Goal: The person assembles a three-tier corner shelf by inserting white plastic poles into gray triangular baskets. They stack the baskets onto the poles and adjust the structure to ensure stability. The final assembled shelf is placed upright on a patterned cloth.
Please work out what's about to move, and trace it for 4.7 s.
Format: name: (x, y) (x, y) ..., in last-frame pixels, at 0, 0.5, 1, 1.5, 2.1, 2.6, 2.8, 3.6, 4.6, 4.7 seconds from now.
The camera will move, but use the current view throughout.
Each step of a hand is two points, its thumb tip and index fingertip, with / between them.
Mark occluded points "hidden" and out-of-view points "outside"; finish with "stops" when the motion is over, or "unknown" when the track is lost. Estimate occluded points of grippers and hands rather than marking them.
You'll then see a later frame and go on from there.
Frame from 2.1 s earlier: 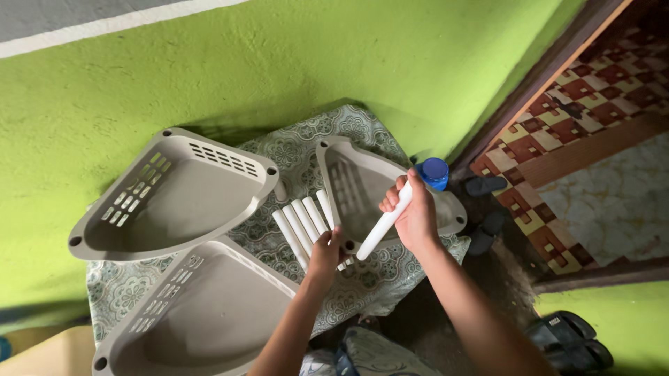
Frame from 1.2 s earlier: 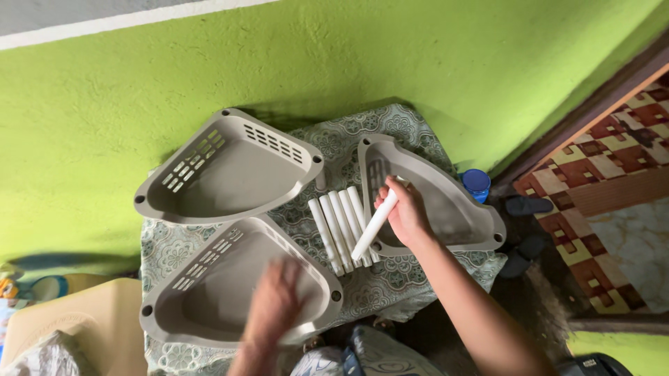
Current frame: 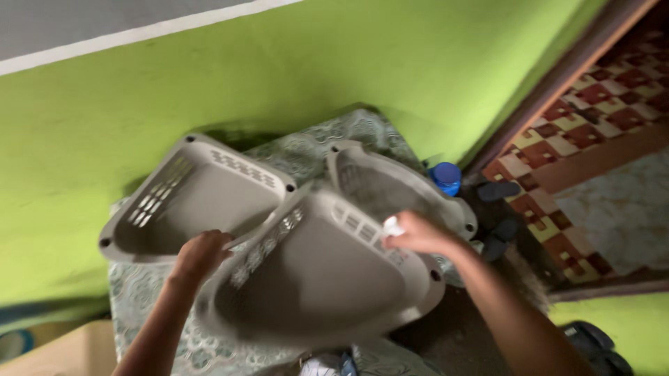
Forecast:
gray triangular basket: (199, 201) (207, 208) (207, 208) (226, 200) (216, 231) (227, 257) (225, 254) (246, 259) stops
gray triangular basket: (319, 272) (406, 200) (407, 202) (438, 184) stops
white plastic pole: (402, 230) (481, 270) (483, 226) (328, 224) (338, 237) (357, 233) (350, 218) (342, 226) (344, 216) (346, 214)
left hand: (232, 251)/(234, 235) (370, 208)/(363, 191) (354, 215)/(335, 191) (252, 244)/(256, 237) (244, 279)/(250, 276) (268, 304)/(269, 302) (258, 307)/(263, 306) (345, 257)/(333, 236) (356, 249)/(323, 213) (358, 256)/(323, 211)
right hand: (386, 244)/(390, 240) (450, 231)/(454, 233) (452, 217)/(467, 214) (310, 221)/(314, 212) (337, 246)/(339, 237) (332, 209)/(334, 205) (335, 167)/(335, 187) (350, 201)/(353, 219) (366, 192)/(334, 204) (366, 195)/(332, 200)

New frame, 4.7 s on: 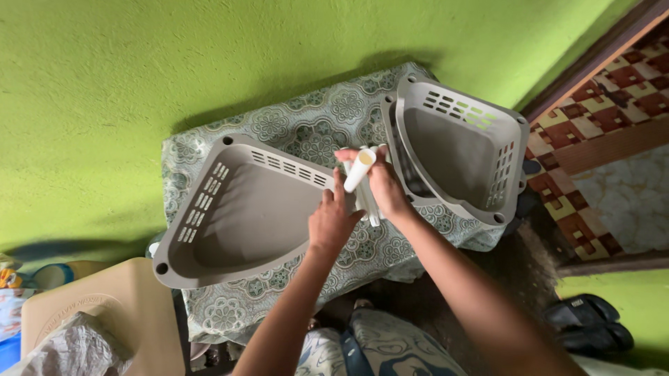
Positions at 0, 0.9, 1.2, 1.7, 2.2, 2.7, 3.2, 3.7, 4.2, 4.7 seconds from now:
gray triangular basket: (252, 213) (248, 210) (250, 214) (250, 214) (250, 214) (277, 191) (273, 192) (269, 205) (269, 214) (270, 204)
white plastic pole: hidden (355, 181) (370, 182) (378, 182) (205, 216) (135, 254) (124, 263) (124, 259) (134, 264) (140, 269)
left hand: (365, 215)/(333, 168) (346, 232)/(341, 211) (361, 225)/(355, 206) (382, 205)/(370, 182) (222, 235)/(199, 210) (182, 256)/(175, 256) (174, 258)/(177, 249) (177, 258)/(178, 249) (176, 261)/(179, 251) (182, 263)/(176, 251)
right hand: (382, 152)/(345, 157) (360, 196)/(357, 207) (373, 212)/(370, 201) (380, 227)/(378, 202) (211, 239)/(197, 188) (144, 236)/(128, 215) (139, 250)/(115, 248) (135, 242)/(114, 249) (129, 246)/(127, 250) (129, 259)/(121, 251)

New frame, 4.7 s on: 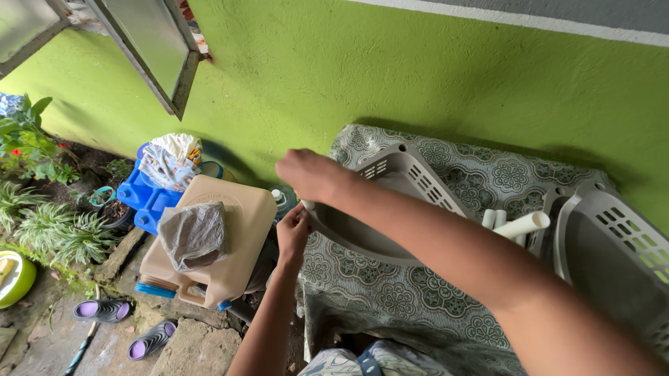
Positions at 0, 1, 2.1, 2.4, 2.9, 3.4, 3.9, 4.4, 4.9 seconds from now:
gray triangular basket: (389, 211) (392, 202) (362, 212) (362, 212) (362, 212) (378, 222) (379, 231) (386, 233) (384, 234)
white plastic pole: hidden (486, 232) (489, 243) (512, 247) (611, 142) (444, 114) (424, 132) (424, 140) (421, 142)
left hand: (308, 215)/(308, 203) (308, 154)/(303, 183) (454, 283)/(461, 273) (491, 298)/(488, 292) (611, 148)/(609, 126) (423, 135)/(430, 109) (397, 165)/(395, 155) (410, 169)/(403, 158) (408, 170)/(401, 158)
right hand: (300, 189)/(298, 180) (322, 238)/(324, 223) (470, 260)/(470, 267) (488, 272)/(487, 267) (578, 206)/(592, 181) (439, 122)/(439, 95) (434, 123)/(423, 117) (434, 130)/(428, 127) (416, 129)/(419, 108)

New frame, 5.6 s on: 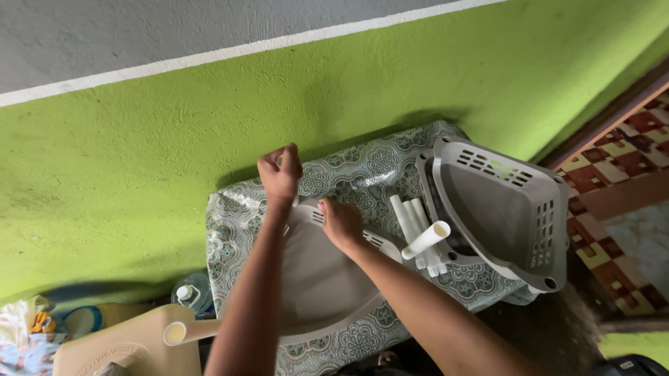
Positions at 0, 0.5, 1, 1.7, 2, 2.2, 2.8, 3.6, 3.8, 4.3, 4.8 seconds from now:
gray triangular basket: (314, 274) (313, 287) stops
gray triangular basket: (502, 211) (502, 211) (497, 193) (518, 163) (469, 96) (374, 92) (268, 218) (273, 224) (280, 220) (285, 214) (287, 222)
left hand: (290, 146)/(295, 169) (278, 135)/(266, 127) (501, 249)/(510, 214) (519, 188)/(500, 141) (341, 16)/outside (176, 63)/(172, 47) (96, 322)/(125, 309) (104, 314)/(128, 298) (112, 310)/(136, 295) (123, 298)/(152, 295) (134, 302)/(145, 289)
right hand: (320, 204)/(322, 206) (334, 234)/(330, 209) (539, 246)/(567, 240) (576, 241)/(555, 242) (604, 182)/(583, 182) (543, 149)/(525, 147) (396, 173)/(384, 167) (395, 172)/(391, 175) (398, 163)/(391, 165) (405, 163)/(398, 164) (400, 180)/(396, 184)

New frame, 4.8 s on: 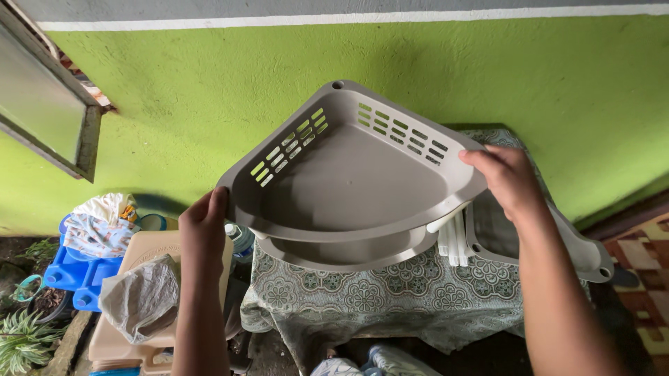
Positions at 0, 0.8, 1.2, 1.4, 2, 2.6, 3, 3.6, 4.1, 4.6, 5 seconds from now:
gray triangular basket: (345, 251) (345, 251) (345, 251) (345, 251) (384, 243) (362, 260) (348, 253) (316, 286) (323, 287) (333, 275) (304, 261)
gray triangular basket: (350, 169) (340, 177) (316, 168) (311, 167) (312, 177) (360, 189) (367, 169) (396, 181) (386, 201) (388, 200) (393, 197)
white plastic pole: hidden hidden hidden hidden hidden hidden hidden (318, 246) (321, 264) (322, 270) (322, 293)
white plastic pole: hidden hidden hidden hidden hidden hidden hidden hidden (328, 168) (341, 153) (323, 164)
left hand: (220, 190)/(227, 187) (274, 172)/(251, 140) (568, 106)/(547, 58) (641, 58)/outside (577, 99)/(573, 32) (278, 165)/(236, 142) (230, 216)/(249, 215) (307, 231)/(322, 238) (316, 248)/(331, 264) (333, 256)/(334, 254) (327, 267)/(350, 274)
right hand: (467, 155)/(461, 161) (450, 165)/(457, 188) (452, 181)/(451, 173) (448, 184)/(438, 183) (456, 145)/(442, 148) (470, 157)/(464, 159) (490, 145)/(485, 152) (265, 193)/(274, 172) (235, 196)/(279, 136) (250, 202)/(295, 153) (323, 195)/(345, 167)

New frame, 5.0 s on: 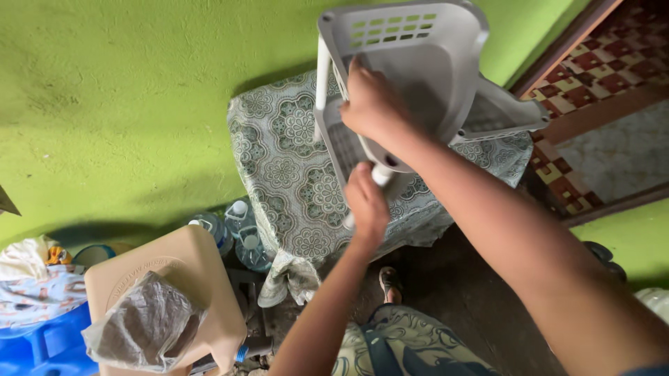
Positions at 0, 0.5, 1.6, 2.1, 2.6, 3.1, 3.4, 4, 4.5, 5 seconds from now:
gray triangular basket: (361, 151) (384, 163) (302, 134) (305, 136) (304, 137) (298, 146) (335, 162) stops
gray triangular basket: (406, 78) (401, 67) (331, 66) (330, 60) (343, 57) (330, 63) (344, 70) stops
white plastic pole: (371, 188) (458, 183) (241, 80) (244, 84) (244, 92) (242, 99) (268, 101) hidden hidden hidden
white plastic pole: (322, 75) (314, 121) (353, 155) (360, 150) (359, 156) (358, 154) (366, 168) stops
white plastic pole: hidden hidden hidden hidden (422, 123) (422, 123) (422, 123) (400, 136) (400, 132) (471, 15)
left hand: (364, 167)/(379, 171) (301, 110)/(294, 103) (364, 153)/(360, 168) (371, 145)/(366, 155) (371, 147)/(366, 151) (376, 148)/(360, 147) (431, 194)/(426, 180) (406, 150)/(387, 148) (405, 151)/(394, 149) (472, 81)/(451, 47)
right hand: (337, 101)/(351, 67) (407, 126)/(375, 101) (359, 43)/outside (330, 47)/outside (335, 85)/(350, 23) (449, 123)/(452, 109) (438, 147)/(435, 142) (425, 141)/(418, 133) (427, 128)/(423, 115) (461, 13)/outside

